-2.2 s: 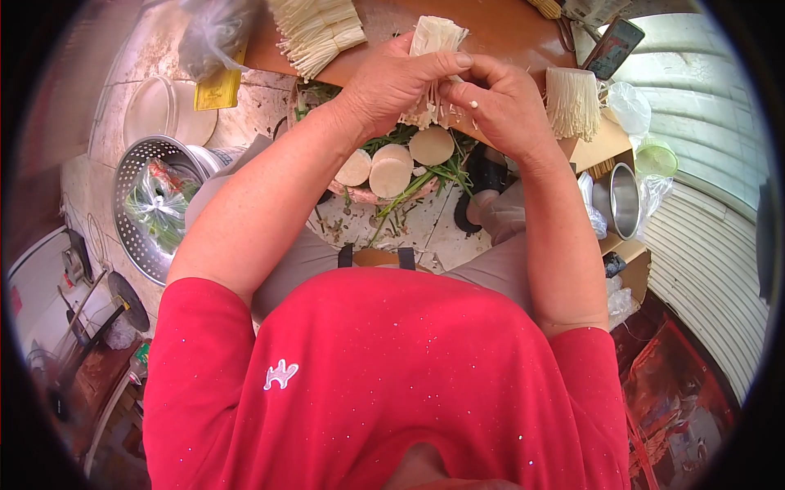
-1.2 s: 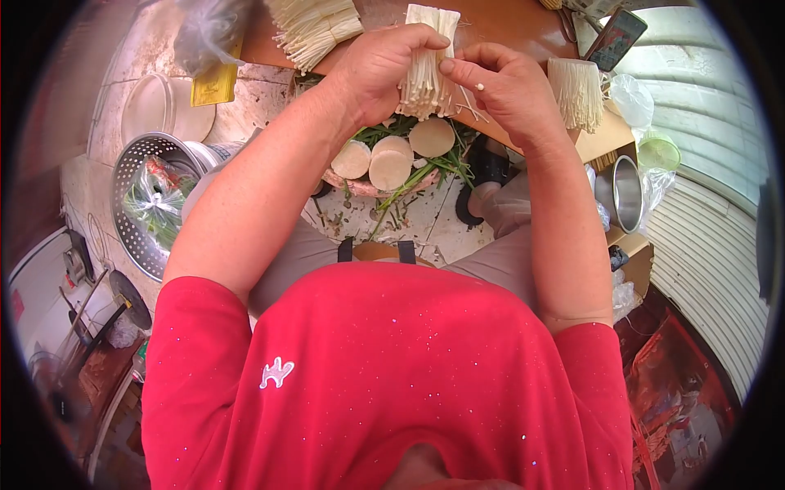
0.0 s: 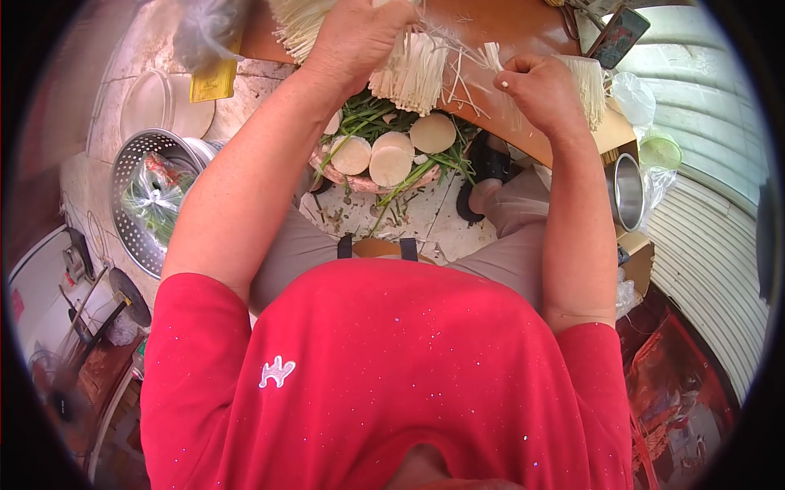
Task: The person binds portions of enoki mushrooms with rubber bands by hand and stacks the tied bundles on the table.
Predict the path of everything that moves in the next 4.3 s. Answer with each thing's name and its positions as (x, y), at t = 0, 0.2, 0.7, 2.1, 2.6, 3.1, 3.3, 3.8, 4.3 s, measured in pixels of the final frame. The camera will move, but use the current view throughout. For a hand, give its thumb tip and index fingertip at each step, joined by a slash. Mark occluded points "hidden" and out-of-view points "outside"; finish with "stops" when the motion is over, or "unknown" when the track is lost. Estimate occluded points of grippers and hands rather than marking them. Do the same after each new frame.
enoki mushroom bundle: (395, 12) (403, 23) (397, 35) (430, 58) (443, 73) (445, 74) (442, 77) (457, 75) (464, 86)
small sprig of enoki strands: (502, 81) (499, 89) (492, 95) hidden (493, 114) stops
left hand: (414, 18)/(415, 23) outside (409, 6)/(408, 9) (454, 47)/(455, 44) (468, 71)/(474, 73) (478, 92)/(482, 83) (473, 86)/(471, 83) (479, 106)/(478, 95) (484, 121)/(486, 112)
right hand: (502, 80)/(510, 82) (499, 82)/(505, 86) (491, 88)/(501, 98) (448, 70)/(448, 76) (471, 60)/(472, 64) (466, 56)/(468, 65) (467, 64)/(470, 73) (459, 82)/(453, 50) (478, 88)/(468, 66)

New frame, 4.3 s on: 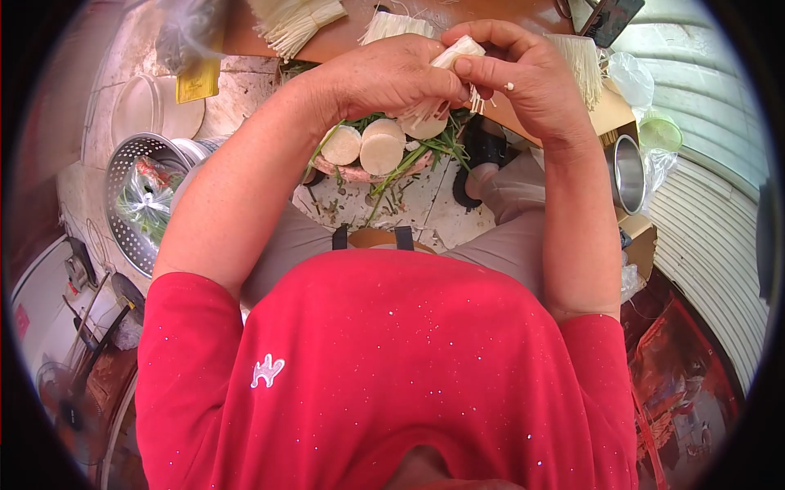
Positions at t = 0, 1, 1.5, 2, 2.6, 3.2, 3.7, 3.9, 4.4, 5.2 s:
enoki mushroom bundle: (446, 66) (416, 56) (421, 48) (420, 42) (415, 42) (433, 60) (430, 58) (426, 60) (433, 123) (439, 104)
thin yellow rubber band: hidden hidden (513, 69) (455, 40) (473, 31) (483, 33) (488, 29) (493, 21) (455, 99) (410, 57)
left hand: (469, 102)/(471, 92) (452, 30)/(455, 25) (456, 46)/(455, 42) (455, 40)/(451, 32) (450, 40)/(446, 32) (470, 62)/(466, 55) (461, 58)/(464, 63) (454, 52)/(457, 61) (445, 152)/(447, 151) (482, 109)/(471, 107)
right hand: (460, 66)/(450, 45) (520, 83)/(524, 76) (509, 77)/(516, 75) (460, 42)/(461, 43) (482, 49)/(449, 37) (456, 41)/(461, 41) (487, 36)/(475, 34) (493, 39)/(480, 20) (459, 138)/(443, 89) (443, 114)/(434, 76)

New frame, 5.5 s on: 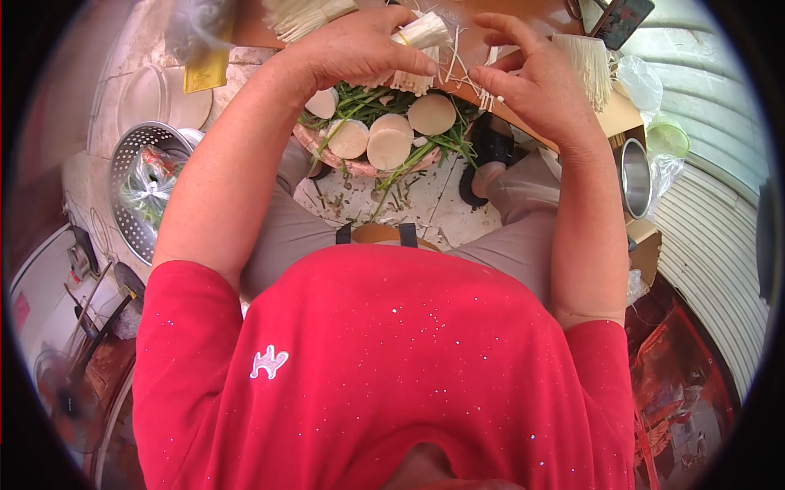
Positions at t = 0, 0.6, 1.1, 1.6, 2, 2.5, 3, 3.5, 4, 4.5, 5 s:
enoki mushroom bundle: (410, 42) outside (333, 2) (317, 20) stops
enoki mushroom bundle: hidden hidden hidden hidden (428, 53) (430, 54) (426, 52) (459, 27) (433, 18) outside outside
thin yellow rubber band: (406, 39) outside hidden hidden hidden hidden hidden hidden hidden hidden hidden
left hand: (442, 70)/(426, 38) (324, 10)/outside (324, 4)/outside (401, 27)/outside (406, 44)/(386, 5) (407, 56)/(396, 11) (414, 56)/(393, 14) (396, 48)/(387, 8) (465, 11)/(458, 2) outside outside
right hand: (478, 68)/(483, 19) (455, 134)/(442, 107) (453, 146)/(446, 124) (473, 100)/(464, 97) (435, 66)/(451, 55) (413, 67)/(444, 73) (417, 59)/(426, 67) (453, 33)/(454, 38) (429, 34)/(445, 25) (444, 25)/(444, 7) (439, 49)/(432, 33)

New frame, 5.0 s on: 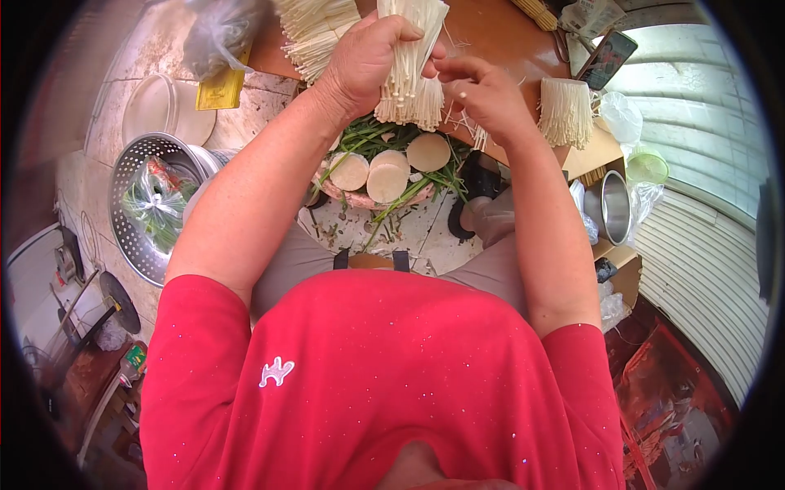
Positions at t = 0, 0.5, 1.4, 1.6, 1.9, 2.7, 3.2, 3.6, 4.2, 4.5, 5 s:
enoki mushroom bundle: (411, 47) (446, 79) (468, 91) (466, 85) (466, 95) (444, 86) (433, 76) (432, 63) (443, 93) (443, 115) (454, 163)
small sprig of enoki strands: hidden hidden hidden hidden hidden hidden (482, 82) (510, 116) (494, 122) (503, 144) (503, 144)
left hand: (409, 30)/(430, 32) (467, 77)/(469, 69) (464, 88)/(470, 77) (459, 87)/(463, 71) (465, 106)/(465, 85) (463, 65)/(461, 61) (454, 78)/(451, 76) (447, 53)/(447, 44) (465, 79)/(465, 78) (465, 95)/(474, 112) (480, 135)/(489, 168)
right hand: (445, 96)/(439, 80) (472, 70)/(474, 67) (480, 73)/(474, 70) (482, 74)/(470, 64) (475, 71)/(469, 70) (457, 84)/(460, 88) (483, 94)/(488, 97) (507, 107)/(512, 117) (492, 112)/(507, 115) (491, 110)/(485, 81) (489, 147)/(479, 132)

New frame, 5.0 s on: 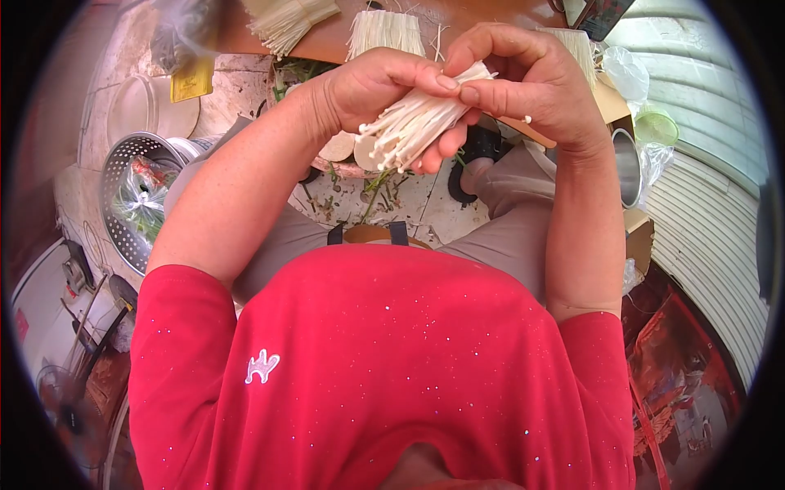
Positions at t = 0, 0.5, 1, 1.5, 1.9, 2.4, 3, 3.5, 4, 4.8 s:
enoki mushroom bundle: (424, 118) (439, 93) (432, 85) (431, 71) (426, 68) (441, 89) (436, 76) (437, 86) (400, 47) (395, 33)
left hand: (454, 82)/(471, 121) (480, 99)/(467, 113) (463, 81)/(469, 92) (443, 43)/(473, 64) (457, 67)/(465, 77) (487, 98)/(485, 104) (471, 85)/(458, 94) (469, 97)/(452, 103) (435, 17)/(430, 27) (428, 20)/(424, 25)
right hand: (465, 94)/(452, 78) (466, 74)/(455, 52) (459, 54)/(448, 20) (466, 38)/(451, 15) (458, 42)/(450, 11) (467, 68)/(459, 54) (484, 39)/(474, 26) (497, 52)/(497, 53) (434, 148)/(430, 148) (514, 61)/(527, 63)

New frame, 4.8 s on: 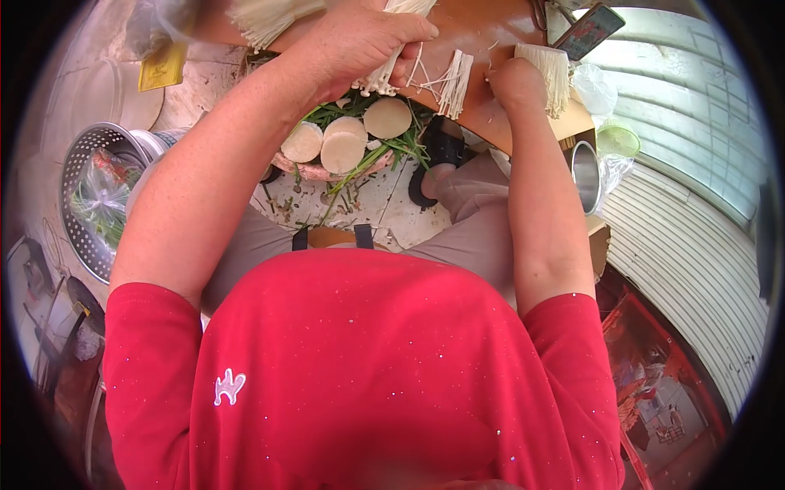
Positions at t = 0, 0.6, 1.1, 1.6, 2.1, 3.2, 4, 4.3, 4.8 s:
enoki mushroom bundle: (392, 39) (408, 54) (406, 40) (403, 49) (424, 79) (413, 67) outside outside outside
thin yellow rubber band: hidden (444, 53) (462, 41) (480, 19) (432, 55) (400, 67) hidden hidden hidden
left hand: (429, 31)/(423, 36) (447, 50)/(432, 60) (446, 42)/(436, 52) (440, 43)/(426, 55) (434, 112)/(431, 111) (414, 99)/(418, 47) outside outside unknown
right hand: (492, 74)/(503, 76) (448, 52)/(451, 57) (479, 44)/(469, 40) (478, 29)/(464, 12) (425, 84)/(426, 46) (416, 83)/(405, 57) (407, 128)/(402, 92) (400, 127)/(398, 99) (386, 136)/(382, 110)

